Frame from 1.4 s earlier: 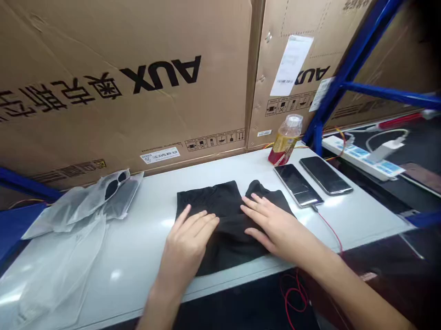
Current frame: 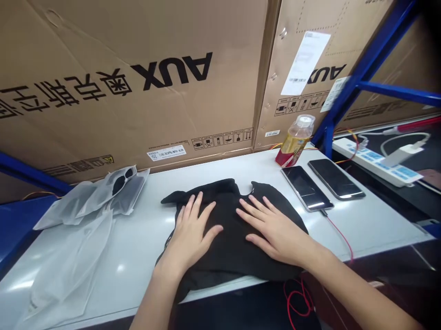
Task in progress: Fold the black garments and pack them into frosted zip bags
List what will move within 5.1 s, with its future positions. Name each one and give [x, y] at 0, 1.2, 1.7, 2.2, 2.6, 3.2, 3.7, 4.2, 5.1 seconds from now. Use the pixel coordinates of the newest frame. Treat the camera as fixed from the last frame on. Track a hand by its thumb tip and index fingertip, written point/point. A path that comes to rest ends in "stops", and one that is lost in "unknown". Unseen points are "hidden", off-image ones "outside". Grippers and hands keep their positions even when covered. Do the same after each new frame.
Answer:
frosted zip bag: [109, 191] [101, 183] [211, 219] [215, 215] [213, 218] [209, 220] [209, 222] [210, 223] [215, 210]
black garment with white logos: [114, 187] [101, 176] [217, 217] [221, 208] [219, 209] [214, 214] [214, 220] [222, 222] [226, 215]
left hand: [220, 226]/[215, 202] [96, 195]/[94, 176] [214, 242]/[221, 233] [225, 204]/[223, 189] [220, 199]/[218, 187] [215, 201]/[213, 191] [198, 207]/[203, 196] [195, 204]/[198, 193] [225, 233]/[231, 224]
right hand: [251, 233]/[237, 210] [244, 236]/[236, 212] [252, 225]/[244, 217] [232, 216]/[232, 230] [231, 217]/[237, 231] [231, 220]/[231, 227] [233, 218]/[217, 199] [241, 220]/[239, 213] [242, 226]/[236, 217]

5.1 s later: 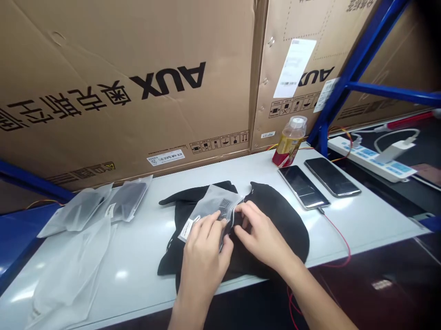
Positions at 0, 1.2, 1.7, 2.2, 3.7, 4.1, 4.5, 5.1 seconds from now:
frosted zip bag: [212, 211] [214, 210] [219, 229] [215, 223] [63, 266] stops
black garment with white logos: [224, 215] [229, 218] [241, 220] [242, 223] [226, 230] [230, 219] [236, 224] [211, 237]
left hand: [223, 234]/[229, 224] [224, 233]/[230, 221] [208, 210]/[201, 194] [194, 208]/[200, 203] [202, 243]/[196, 208] [171, 227]/[192, 219] [205, 241]/[215, 231] [197, 210]/[201, 191]
right hand: [240, 226]/[233, 218] [245, 224]/[241, 218] [262, 223]/[261, 218] [261, 223]/[261, 221] [261, 212]/[262, 210] [276, 211]/[262, 191] [271, 227]/[256, 212] [224, 242]/[211, 219]

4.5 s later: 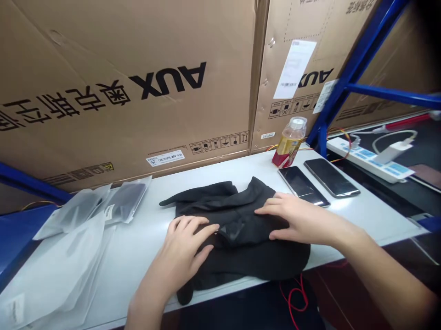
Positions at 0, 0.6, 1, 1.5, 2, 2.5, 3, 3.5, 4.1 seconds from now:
black garment with white logos: [238, 225] [212, 239] [209, 234] [227, 238] [229, 231] stops
frosted zip bag: [127, 201] [127, 201] [127, 201] [127, 201] [127, 201] [127, 201] [127, 201] [150, 187] [211, 218]
navy garment with white lettering: [127, 200] [127, 200] [127, 200] [127, 200] [127, 200] [127, 200] [127, 200] [151, 187] [211, 214]
left hand: [206, 242]/[216, 232] [198, 211]/[201, 191] [174, 241]/[184, 233] [169, 202]/[174, 196] [207, 263]/[219, 259] [226, 250]/[213, 206] [168, 213]/[168, 205] [139, 201]/[143, 193] [219, 250]/[225, 251]
right hand: [272, 228]/[258, 213] [225, 243]/[212, 219] [225, 194]/[210, 186] [262, 205]/[266, 203] [256, 226]/[244, 208] [248, 237]/[243, 204] [250, 234]/[244, 203] [251, 231]/[244, 205] [239, 246]/[233, 247]

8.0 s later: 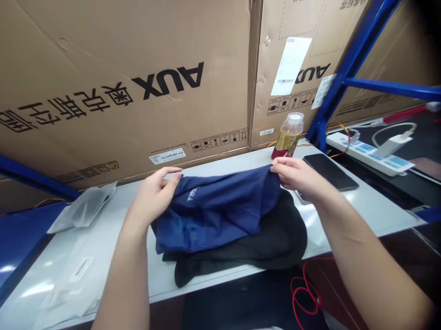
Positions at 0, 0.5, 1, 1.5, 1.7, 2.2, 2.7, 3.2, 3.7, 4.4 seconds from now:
navy garment with white lettering: [217, 209] [218, 206] [227, 213] [189, 203] [197, 209] [262, 194] [243, 207] [228, 225] [234, 228] [231, 224]
left hand: [182, 176]/[182, 174] [194, 190]/[191, 172] [215, 163]/[233, 147] [174, 151]/[183, 143] [218, 162]/[240, 146] [220, 211]/[217, 202] [227, 224]/[228, 202] [179, 227]/[207, 229] [205, 222]/[210, 209] unknown
right hand: [267, 168]/[276, 169] [248, 236]/[245, 231] [239, 193]/[245, 163] [255, 198]/[255, 177] [233, 203]/[230, 138] [275, 146]/[270, 146] [295, 211]/[306, 187] [272, 260]/[258, 250] [251, 187]/[253, 190] [238, 224]/[234, 202]

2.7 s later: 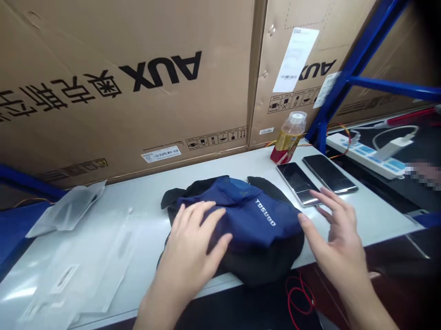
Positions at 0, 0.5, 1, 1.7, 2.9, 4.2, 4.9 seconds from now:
navy garment with white lettering: [241, 213] [224, 232] [231, 234] [227, 228] [236, 227] [233, 230] [229, 236]
left hand: [223, 231]/[225, 207] [171, 234]/[202, 236] [200, 227]/[205, 213] unknown
right hand: [297, 218]/[308, 192] [273, 272]/[257, 260] [250, 190]/[252, 194] [235, 228]/[231, 204] [251, 187]/[249, 178] [251, 185]/[245, 181] [268, 225]/[254, 217]

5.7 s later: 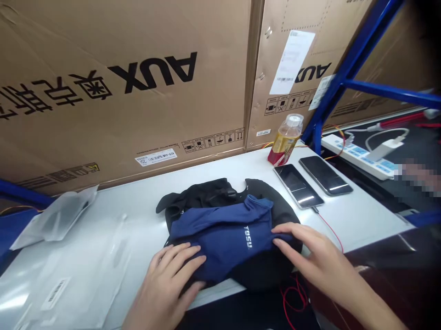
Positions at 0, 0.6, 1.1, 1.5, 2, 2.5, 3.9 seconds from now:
navy garment with white lettering: [224, 238] [226, 225] [229, 224] [233, 223] [231, 227] [230, 226] [224, 228]
left hand: [196, 281]/[205, 262] [217, 252]/[220, 243] [194, 235]/[199, 232] [218, 236]/[221, 208] [214, 238]/[223, 222] [222, 237]/[233, 223] [217, 244]/[224, 222]
right hand: [279, 243]/[273, 234] [270, 224]/[273, 226] [270, 218]/[273, 216] [259, 229]/[257, 203] [260, 225]/[259, 204] [257, 223]/[261, 220] [252, 221]/[245, 210]

